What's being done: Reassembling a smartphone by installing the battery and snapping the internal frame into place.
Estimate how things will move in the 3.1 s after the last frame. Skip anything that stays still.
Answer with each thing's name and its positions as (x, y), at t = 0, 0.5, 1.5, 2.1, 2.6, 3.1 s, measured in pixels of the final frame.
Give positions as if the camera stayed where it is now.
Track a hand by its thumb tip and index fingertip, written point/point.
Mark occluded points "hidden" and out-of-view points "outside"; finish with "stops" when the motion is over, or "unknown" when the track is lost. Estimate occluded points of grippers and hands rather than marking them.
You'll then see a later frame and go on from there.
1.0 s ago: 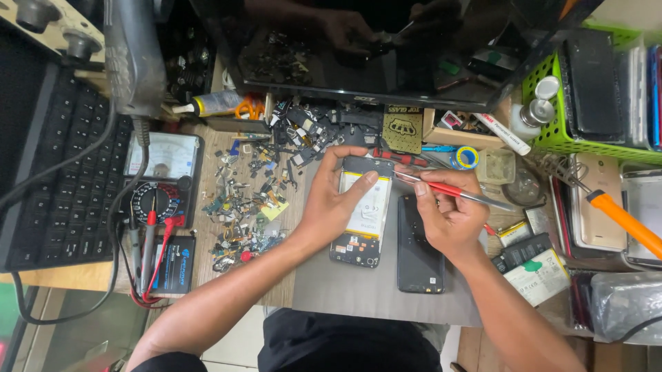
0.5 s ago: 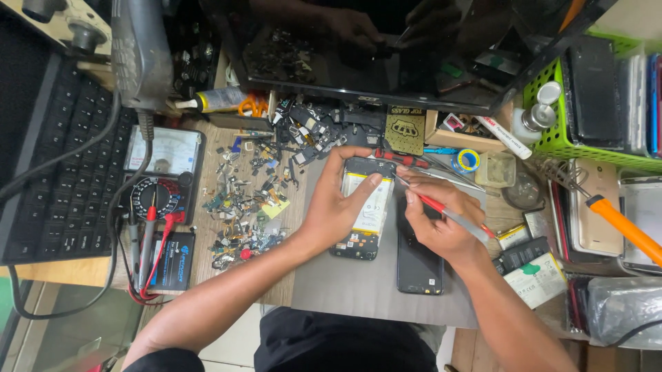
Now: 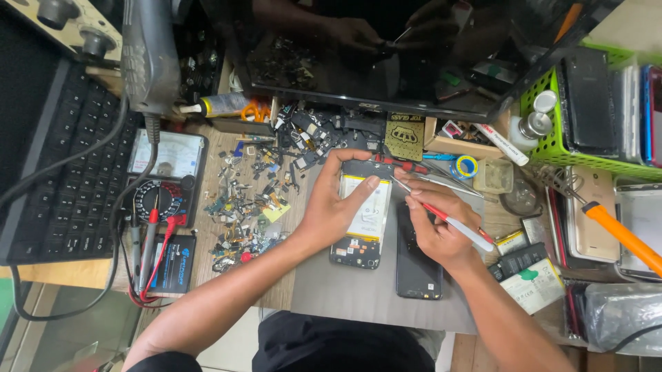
red-handled metal craft knife: (440, 214) (452, 205) (433, 220) (447, 205) (451, 200) (456, 213)
left hand: (370, 176)/(365, 152) (374, 181)/(371, 158) (377, 187)/(374, 167) stops
right hand: (409, 195)/(412, 193) (419, 195)/(424, 195) (406, 196)/(406, 197) (416, 194)/(420, 192) (413, 189)/(418, 183) (426, 197)/(434, 197)

